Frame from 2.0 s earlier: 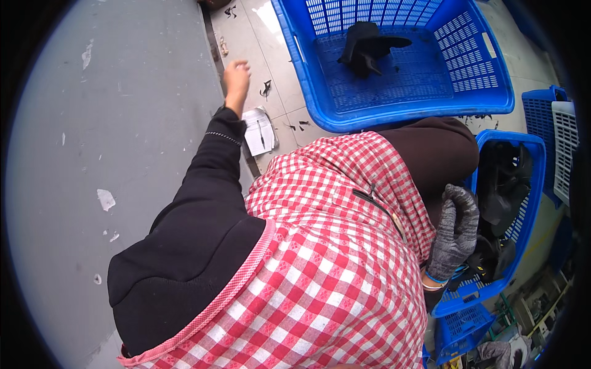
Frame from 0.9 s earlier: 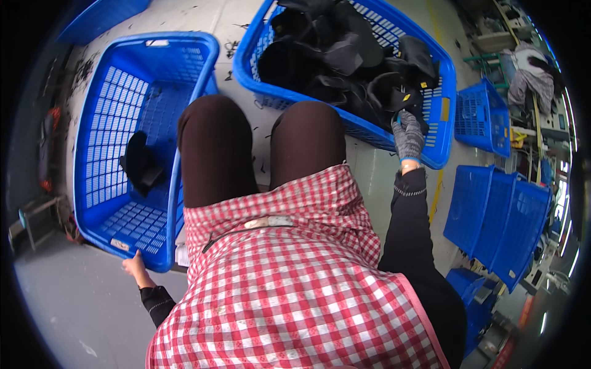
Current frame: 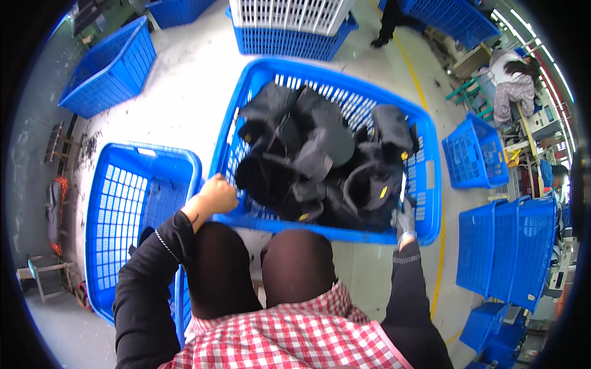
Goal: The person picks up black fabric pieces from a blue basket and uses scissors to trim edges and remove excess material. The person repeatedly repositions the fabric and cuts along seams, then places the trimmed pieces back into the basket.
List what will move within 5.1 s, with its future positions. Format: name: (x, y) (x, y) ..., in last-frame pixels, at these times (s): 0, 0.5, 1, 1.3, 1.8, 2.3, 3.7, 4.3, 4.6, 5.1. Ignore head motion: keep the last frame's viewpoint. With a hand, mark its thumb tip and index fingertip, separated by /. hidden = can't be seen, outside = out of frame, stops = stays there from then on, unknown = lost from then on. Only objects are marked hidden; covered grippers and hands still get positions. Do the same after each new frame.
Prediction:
black fabric shoe upper: (323, 146) (323, 146) (300, 171) (313, 332) (299, 318) (286, 317) (233, 316) (237, 314) (238, 310) (220, 305)
blue-handled scissors: (403, 194) (402, 213) (398, 255) (379, 281) (323, 286) (299, 299) (279, 329) (278, 327) (279, 323) (265, 321)
blue basket full of black fabric pieces: (323, 155) (324, 168) stops
left hand: (235, 207)/(227, 206) (289, 181)/(292, 171) (247, 243)/(251, 177) (260, 355)/(292, 339) (292, 325)/(299, 308) (284, 313)/(288, 302) (242, 323)/(247, 313) (243, 318)/(247, 309) (245, 313)/(249, 303) (224, 310)/(219, 302)
right hand: (394, 213)/(400, 201) (392, 219)/(405, 212) (412, 245)/(408, 238) (396, 278)/(381, 281) (315, 297)/(331, 277) (298, 303)/(308, 286) (262, 342)/(261, 312) (262, 335)/(262, 315) (270, 333)/(267, 314) (257, 334)/(251, 315)

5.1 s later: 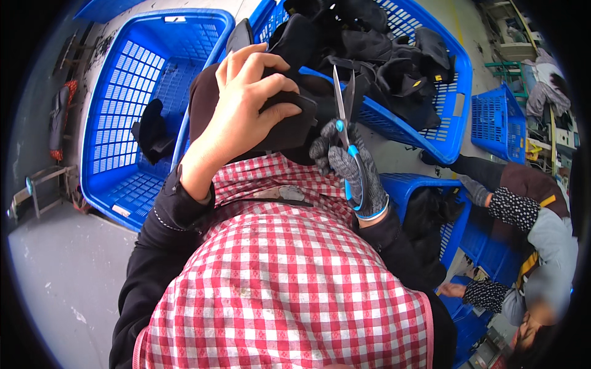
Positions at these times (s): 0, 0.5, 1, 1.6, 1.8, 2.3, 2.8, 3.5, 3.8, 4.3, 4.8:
black fabric shoe upper: (286, 106) (282, 108) (282, 108) (287, 114) (285, 114) (273, 114) (266, 115) (261, 113) (265, 113) (264, 114) (273, 106)
blue-handled scissors: (344, 129) (323, 141) (352, 138) (335, 149) (336, 147) (337, 149) (332, 143) (329, 143) (328, 139) (324, 139) (347, 113)
left hand: (293, 107)/(295, 90) (290, 113)/(282, 94) (290, 116)/(285, 94) (296, 123)/(289, 99) (295, 124)/(287, 99) (290, 128)/(279, 66) (290, 131)/(265, 52) (292, 135)/(242, 52) (296, 138)/(244, 54) (295, 142)/(243, 56) (299, 138)/(252, 54)
right hand: (331, 145)/(322, 126) (316, 159)/(309, 142) (347, 154)/(329, 142) (329, 171)/(317, 151) (333, 162)/(319, 152) (335, 174)/(325, 155) (327, 169)/(322, 141) (320, 169)/(321, 139) (315, 168)/(321, 139) (310, 168)/(317, 132) (322, 144)/(332, 121)

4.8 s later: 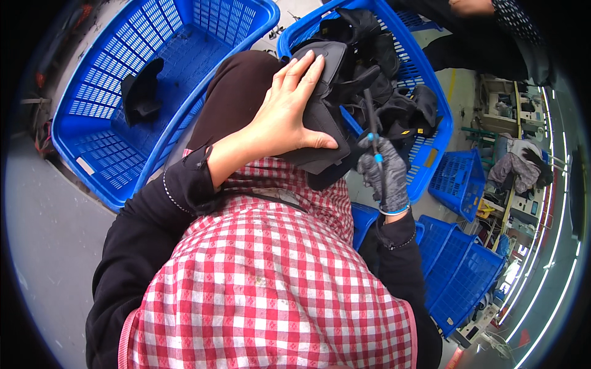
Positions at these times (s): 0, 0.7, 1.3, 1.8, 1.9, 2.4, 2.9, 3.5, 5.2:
black fabric shoe upper: (321, 113) (331, 90) (353, 126) (354, 126) (354, 126) (351, 127) (354, 121) (356, 122) (369, 84)
blue-handled scissors: (374, 138) (362, 137) (373, 191) (374, 184) (375, 184) (374, 184) (373, 182) (375, 181) (429, 183)
left hand: (331, 147)/(322, 63) (322, 93)/(320, 77) (352, 114)/(339, 80) (355, 115)/(343, 86) (356, 116)/(344, 87) (351, 117)/(340, 83) (356, 111)/(350, 81) (356, 110)/(350, 79) (360, 68)/(344, 56)
right hand: (349, 157)/(357, 141) (337, 153)/(342, 135) (368, 203)/(361, 191) (371, 196)/(363, 185) (372, 195)/(364, 184) (371, 199)/(363, 185) (375, 189)/(362, 182) (368, 197)/(366, 182) (428, 191)/(415, 176)

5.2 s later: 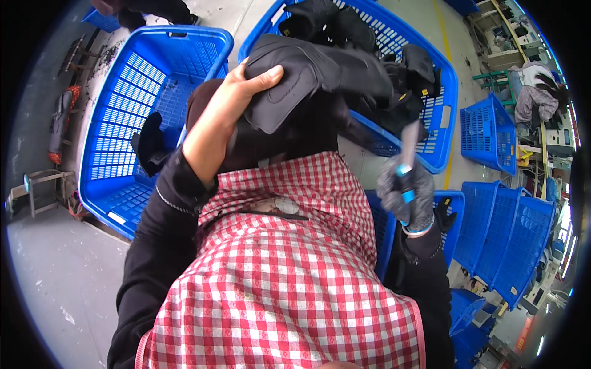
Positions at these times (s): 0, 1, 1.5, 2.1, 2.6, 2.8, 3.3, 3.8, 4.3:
black fabric shoe upper: (309, 83) (288, 110) (230, 189) (234, 191) (233, 193) (233, 193) (232, 194) (225, 184) (251, 103)
blue-handled scissors: (405, 171) (359, 86) (253, 139) (306, 187) (296, 187) (294, 187) (293, 187) (277, 152) (329, 120)
left hand: (287, 73)/(277, 64) (274, 149)/(282, 136) (217, 186)/(203, 116) (219, 198)/(193, 139) (222, 198)/(188, 148) (222, 198)/(188, 153) (221, 197)/(187, 152) (203, 180)/(180, 144) (279, 164)/(277, 156)
right hand: (405, 182)/(389, 166) (313, 113)/(336, 80) (251, 179)/(244, 139) (322, 204)/(303, 181) (311, 206)/(295, 182) (310, 203)/(292, 177) (310, 195)/(293, 179) (280, 183)/(271, 149) (311, 154)/(298, 124)

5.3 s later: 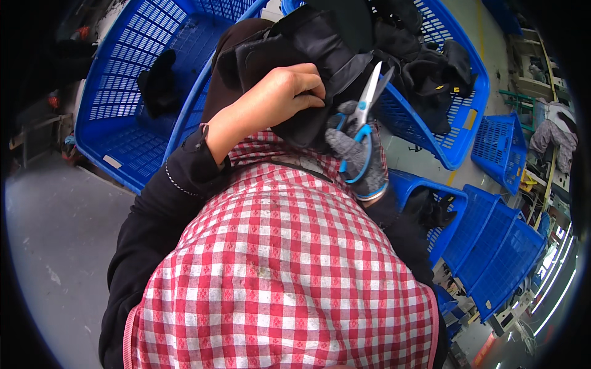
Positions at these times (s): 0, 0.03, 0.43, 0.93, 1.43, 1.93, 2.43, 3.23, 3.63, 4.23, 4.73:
black fabric shoe upper: (305, 74) (304, 74) (302, 72) (302, 74) (299, 74) (293, 66) (306, 62) (329, 81) stops
blue-handled scissors: (362, 111) (370, 111) (373, 114) (363, 110) (354, 113) (381, 102) (376, 98) (407, 109) (406, 113) (402, 112) (393, 87)
left hand: (320, 105)/(319, 97) (319, 105)/(318, 97) (314, 105)/(314, 98) (314, 108)/(316, 100) (321, 92)/(318, 90) (299, 165)/(313, 83) (329, 129)/(343, 100) (360, 126)/(367, 94) unknown
right hand: (330, 132)/(337, 105) (335, 133)/(343, 107) (386, 126)/(376, 103) (385, 118)/(368, 96) (372, 121)/(361, 102) (367, 125)/(370, 100) (349, 118)/(356, 93) (409, 122)/(413, 100) (416, 134)/(417, 106) (410, 133)/(411, 109) (373, 104)/(382, 85)

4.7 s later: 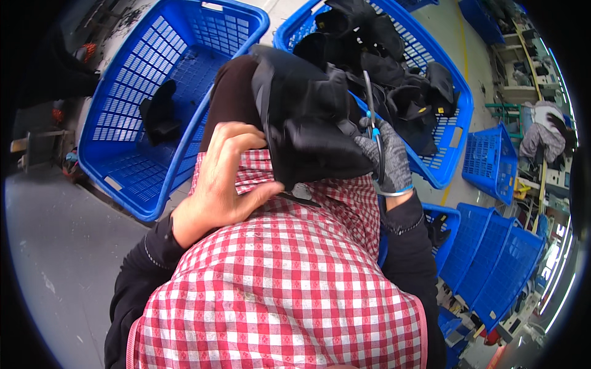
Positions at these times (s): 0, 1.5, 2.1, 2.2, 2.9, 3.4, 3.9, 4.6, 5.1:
black fabric shoe upper: (309, 120) (282, 124) (278, 123) (277, 121) (275, 118) (275, 109) (268, 105) (282, 107) (267, 107)
blue-handled scissors: (372, 118) (336, 144) (317, 173) (316, 173) (314, 173) (319, 165) (313, 161) (324, 160) (421, 155)
left hand: (282, 189)/(267, 137) (277, 145)/(261, 73) (258, 129)/(251, 73) (260, 125)/(252, 69) (266, 116)/(255, 67) (266, 111)/(255, 59) (263, 109)/(249, 55) (271, 107)/(264, 63) (294, 58)/(288, 57)
right hand: (353, 136)/(362, 116) (318, 168)/(332, 138) (309, 196)/(315, 166) (308, 196)/(313, 167) (306, 194)/(303, 170) (313, 187)/(310, 163) (312, 180)/(313, 157) (324, 176)/(325, 153) (377, 167)/(387, 135)

